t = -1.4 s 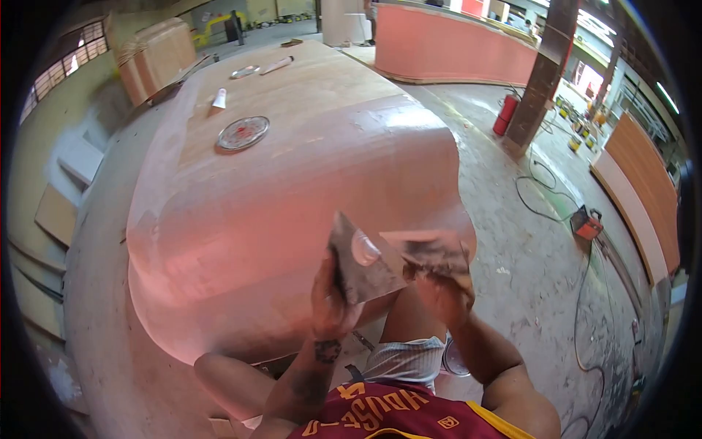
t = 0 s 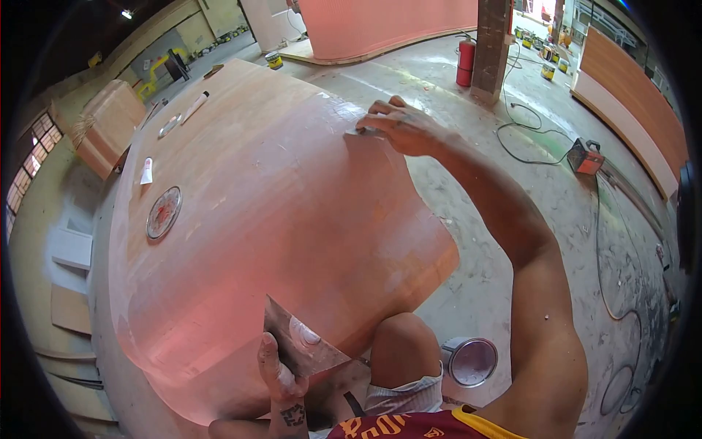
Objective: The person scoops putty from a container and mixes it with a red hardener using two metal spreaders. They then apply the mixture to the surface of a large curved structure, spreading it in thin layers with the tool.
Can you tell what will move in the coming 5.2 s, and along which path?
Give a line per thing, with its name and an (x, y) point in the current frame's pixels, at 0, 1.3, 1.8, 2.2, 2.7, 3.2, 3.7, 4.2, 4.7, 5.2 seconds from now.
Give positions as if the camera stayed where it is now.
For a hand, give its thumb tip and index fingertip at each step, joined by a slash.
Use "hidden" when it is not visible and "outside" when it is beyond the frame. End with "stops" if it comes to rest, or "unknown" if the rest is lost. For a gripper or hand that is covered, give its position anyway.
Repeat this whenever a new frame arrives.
wide metal spreader: (296, 342) (300, 383) (292, 387) (290, 391) (288, 389) (283, 381) (285, 384) (283, 386) (282, 385) (281, 377)
metal spreader with wooden grip: (364, 128) (421, 224) (397, 241) (386, 245) (388, 238) (404, 218) (431, 243) (430, 276) (433, 240) (383, 277)
left hand: (260, 336)/(277, 324) (263, 386)/(280, 367) (252, 391)/(268, 370) (249, 393)/(265, 372) (246, 391)/(262, 371) (256, 389)/(260, 370) (249, 387)/(264, 367) (245, 389)/(256, 370) (257, 390)/(256, 365) (248, 383)/(254, 366)
right hand: (384, 133)/(363, 128) (439, 232)/(419, 224) (412, 251)/(389, 244) (402, 251)/(376, 244) (402, 245)/(380, 236) (426, 227)/(399, 217) (447, 249)/(425, 245) (448, 274)/(427, 271) (452, 246)/(432, 237) (401, 286)/(380, 274)

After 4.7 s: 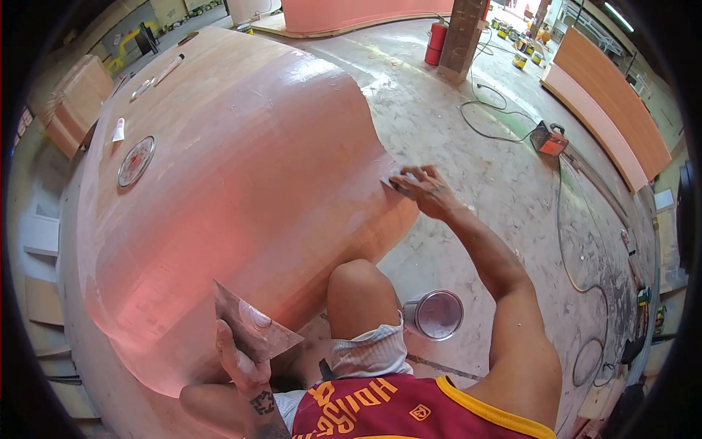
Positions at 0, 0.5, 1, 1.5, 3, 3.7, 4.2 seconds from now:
wide metal spreader: (250, 326) (249, 311) (236, 332) (247, 345) (228, 328) (230, 337) (245, 294)
metal spreader with wooden grip: (395, 182) (349, 202) (287, 328) (265, 254) (239, 108) (270, 152) (289, 221)
left hand: (225, 330)/(223, 307) (216, 320)/(222, 302) (209, 339)/(225, 339) (243, 349)/(243, 343) (216, 334)/(224, 334) (217, 342)/(227, 349) (212, 296)/(225, 286)
right hand: (414, 188)/(394, 179) (366, 212)/(347, 198) (295, 329)/(283, 320) (291, 268)/(279, 260) (247, 109)/(238, 109) (293, 169)/(260, 156) (311, 244)/(285, 214)

